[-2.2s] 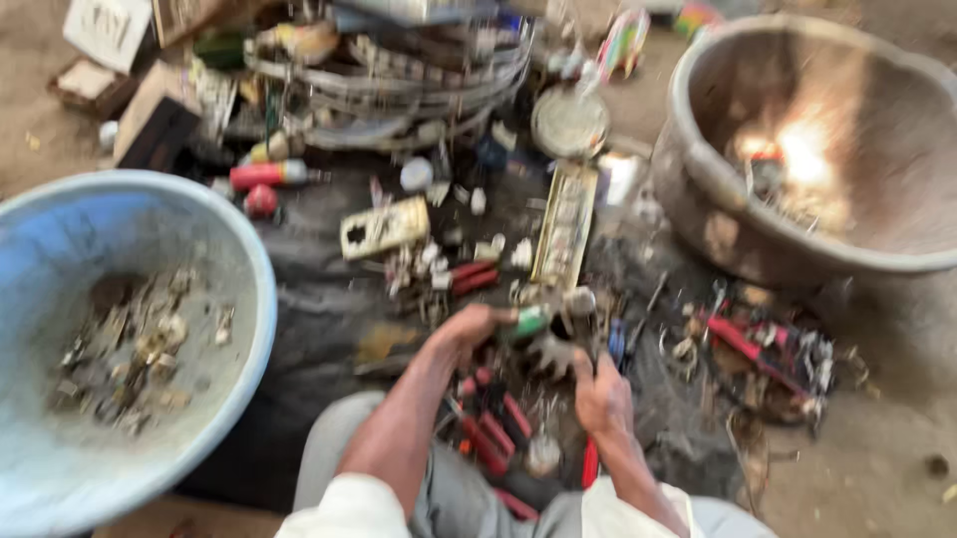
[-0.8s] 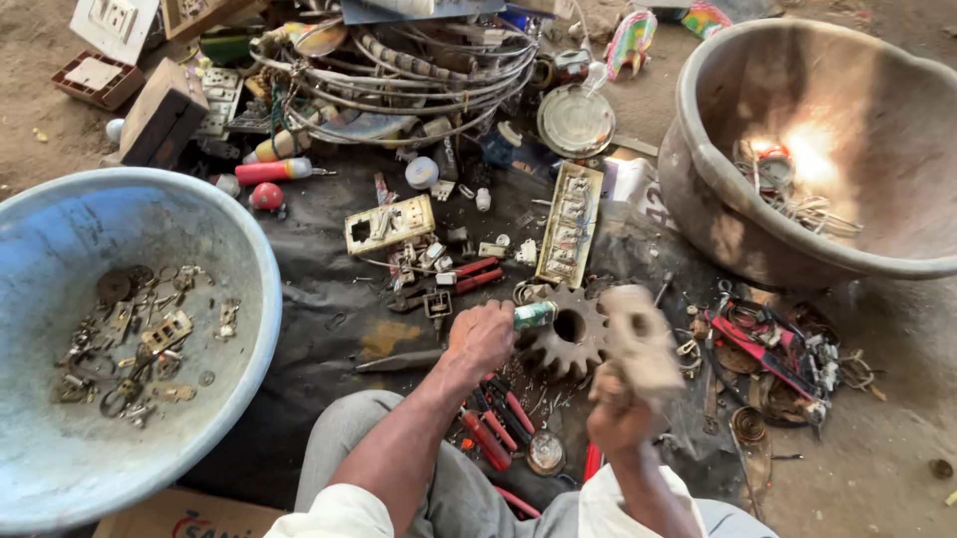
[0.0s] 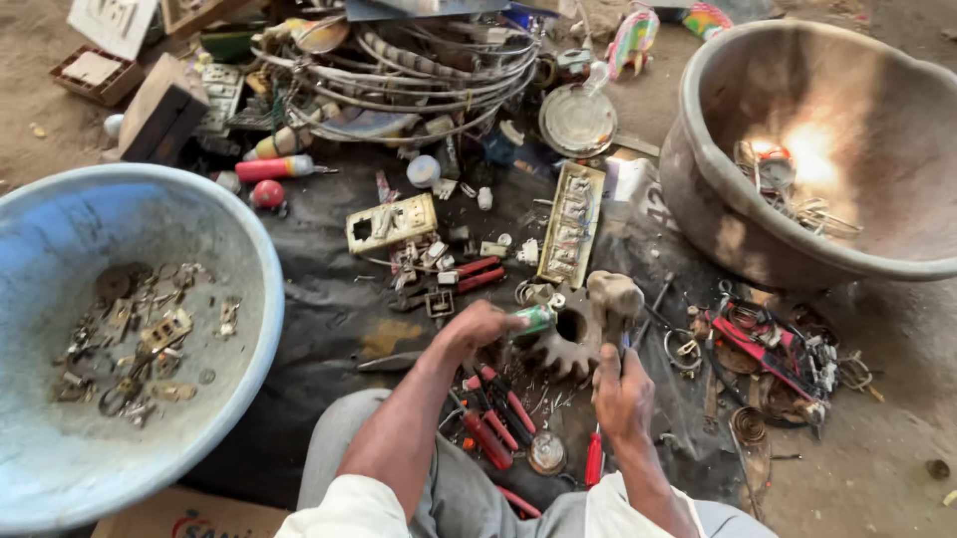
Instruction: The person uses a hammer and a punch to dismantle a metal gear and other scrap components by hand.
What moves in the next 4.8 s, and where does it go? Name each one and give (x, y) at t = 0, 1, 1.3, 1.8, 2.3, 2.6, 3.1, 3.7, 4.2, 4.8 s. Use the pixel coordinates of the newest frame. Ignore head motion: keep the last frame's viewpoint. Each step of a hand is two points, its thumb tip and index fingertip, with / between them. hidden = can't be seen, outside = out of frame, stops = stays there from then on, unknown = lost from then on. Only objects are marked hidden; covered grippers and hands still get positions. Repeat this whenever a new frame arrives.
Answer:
metal hammer: (616, 329) (597, 365) stops
small green spray can: (534, 318) (531, 314) (532, 311) (484, 251) (492, 247) (533, 279) (604, 326) (776, 158) hidden hidden
left hand: (523, 328)/(515, 334) (514, 328)/(522, 297) (514, 326)/(521, 297) (486, 271)/(470, 256) (497, 269)/(481, 248) (533, 302)/(533, 274) (509, 290)/(503, 271) (456, 240)/(457, 244) (442, 227)/(442, 226) (433, 230)/(430, 228)
right hand: (605, 354)/(603, 373) (577, 349)/(597, 321) (578, 338)/(576, 326) (574, 301)/(591, 251) (579, 291)/(576, 282) (710, 324)/(726, 308) (598, 333)/(600, 325) (554, 252)/(551, 240) (570, 209)/(569, 213) (502, 234)/(511, 231)

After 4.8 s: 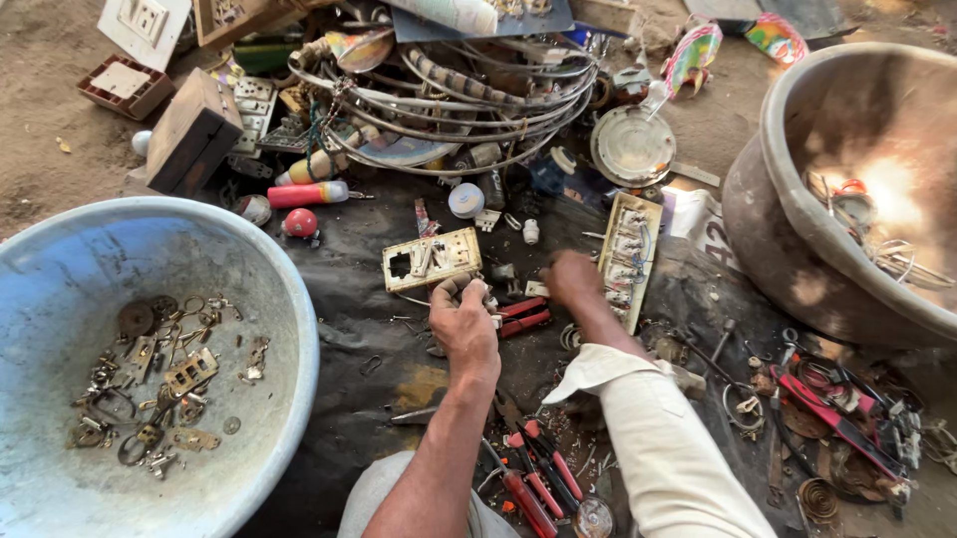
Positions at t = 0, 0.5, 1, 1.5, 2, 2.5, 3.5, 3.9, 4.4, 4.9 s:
metal hammer: outside outside outside outside outside (762, 461) (715, 499) (701, 489) (724, 489) outside
white plastic switch piece: (577, 296) (577, 296) (561, 263) (581, 344) (597, 367) (592, 360) (585, 349) (594, 370) (601, 339) outside
left hand: (477, 283)/(474, 280) (463, 280)/(456, 275) (481, 277)/(479, 274) (519, 280)/(520, 282) (595, 384)/(595, 350) (590, 378)/(587, 344) (585, 360)/(586, 333) (575, 381)/(586, 349) (577, 334)/(585, 330) outside/(328, 526)
right hand: (542, 274)/(551, 269) (614, 193)/(611, 178) (557, 281)/(565, 255) (576, 360)/(588, 323) (643, 440)/(668, 426) (650, 451)/(668, 420) (632, 445)/(631, 448) (615, 451)/(635, 458) (616, 447)/(639, 459) (627, 430)/(655, 415)

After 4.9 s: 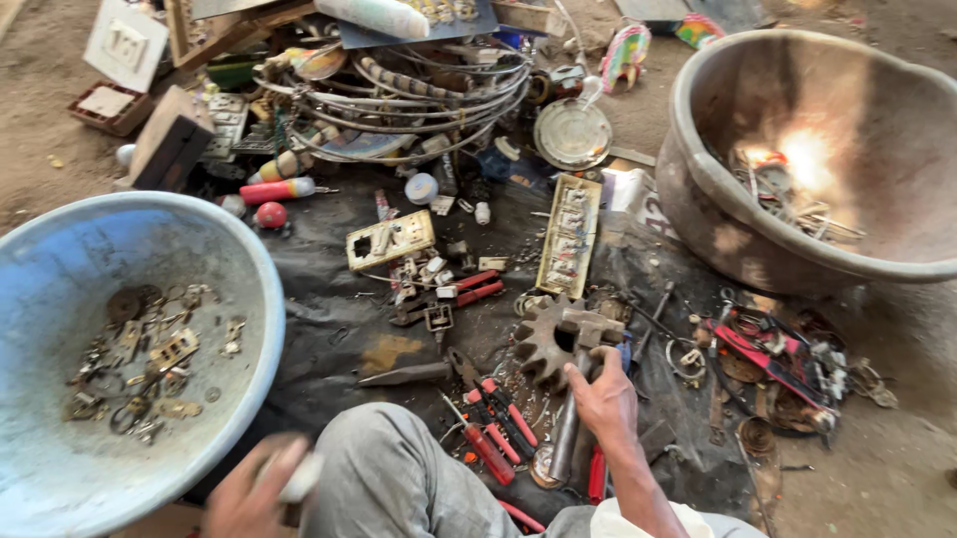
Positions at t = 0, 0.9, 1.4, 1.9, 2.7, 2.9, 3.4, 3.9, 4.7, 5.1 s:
metal hammer: (577, 381) (586, 361) (583, 374) (582, 374) (581, 358) (582, 346) (595, 355) (590, 335) (596, 338) (611, 367)
small white connector with metal insert: (481, 212) (481, 212) (481, 212) (481, 212) (481, 212) (496, 239) (538, 317) (541, 318) (545, 312) (540, 307)
left hand: (312, 490)/(294, 440) (515, 253)/(510, 249) (480, 263)/(479, 259) (423, 285)/(414, 274) (500, 226)/(488, 213) (493, 200)/(487, 189) (535, 324)/(540, 300) (530, 326)/(530, 272) (528, 325)/(538, 293) (537, 309)/(533, 300)
right hand: (567, 365)/(595, 352) (569, 357)/(601, 341) (564, 368)/(595, 347) (561, 369)/(590, 343) (558, 363)/(583, 336) (560, 355)/(584, 329) (578, 358)/(578, 362) (575, 359)/(597, 334) (589, 357)/(592, 347) (610, 358)/(603, 369)

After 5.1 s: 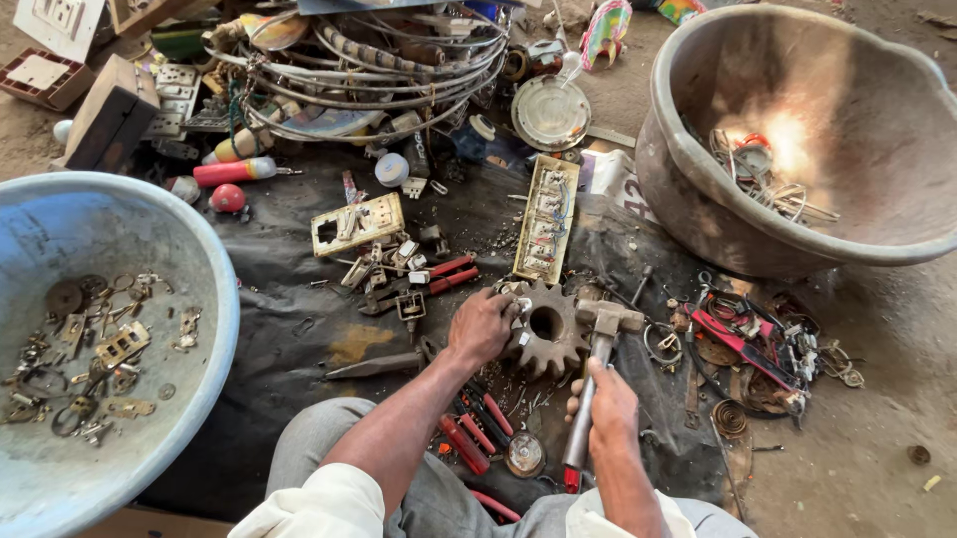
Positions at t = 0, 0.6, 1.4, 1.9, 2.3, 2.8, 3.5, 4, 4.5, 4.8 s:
metal hammer: (595, 371) (572, 364) (572, 364) (573, 351) (572, 338) (558, 343) (556, 377) stops
small white connector with metal insert: (522, 305) (554, 331) (553, 341) (520, 315) (520, 314) (515, 314) (536, 329) (553, 341) stops
left hand: (519, 309)/(515, 299) (539, 332)/(538, 326) (539, 341)/(541, 329) (507, 316)/(509, 316) (506, 312)/(511, 311) (504, 311)/(509, 311) (515, 304)/(518, 299) (541, 337)/(547, 336) stops
right hand: (594, 361)/(586, 371) (561, 359)/(580, 335) (552, 349)/(551, 330) (570, 364)/(586, 355) (567, 369)/(592, 338) (557, 373)/(578, 344) (548, 395)/(555, 393) (552, 358)/(555, 336) (553, 359)/(562, 337) (565, 349)/(561, 336)

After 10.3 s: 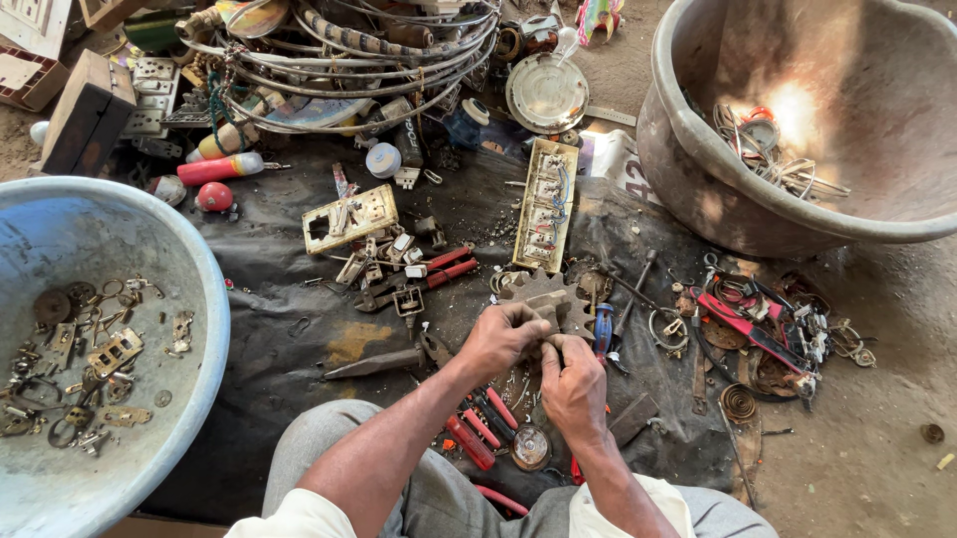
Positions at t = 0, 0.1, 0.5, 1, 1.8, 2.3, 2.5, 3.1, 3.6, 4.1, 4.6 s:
left hand: (544, 322)/(544, 328) (534, 315)/(535, 320) (538, 326)/(546, 318) (541, 322)/(545, 323) (542, 319)/(539, 321) (543, 323)/(542, 324) (544, 318)/(529, 327) (544, 317)/(537, 323) (507, 276)/(510, 309) (513, 276)/(506, 311) (517, 278)/(507, 312)
right hand: (547, 343)/(550, 339) (548, 341)/(550, 339) (568, 331)/(557, 329) (557, 341)/(548, 329) (555, 338)/(552, 334) (554, 338)/(549, 334) (551, 338)/(548, 334) (551, 339)/(545, 336) (588, 324)/(579, 319) (608, 289)/(610, 287) (638, 278)/(631, 278)

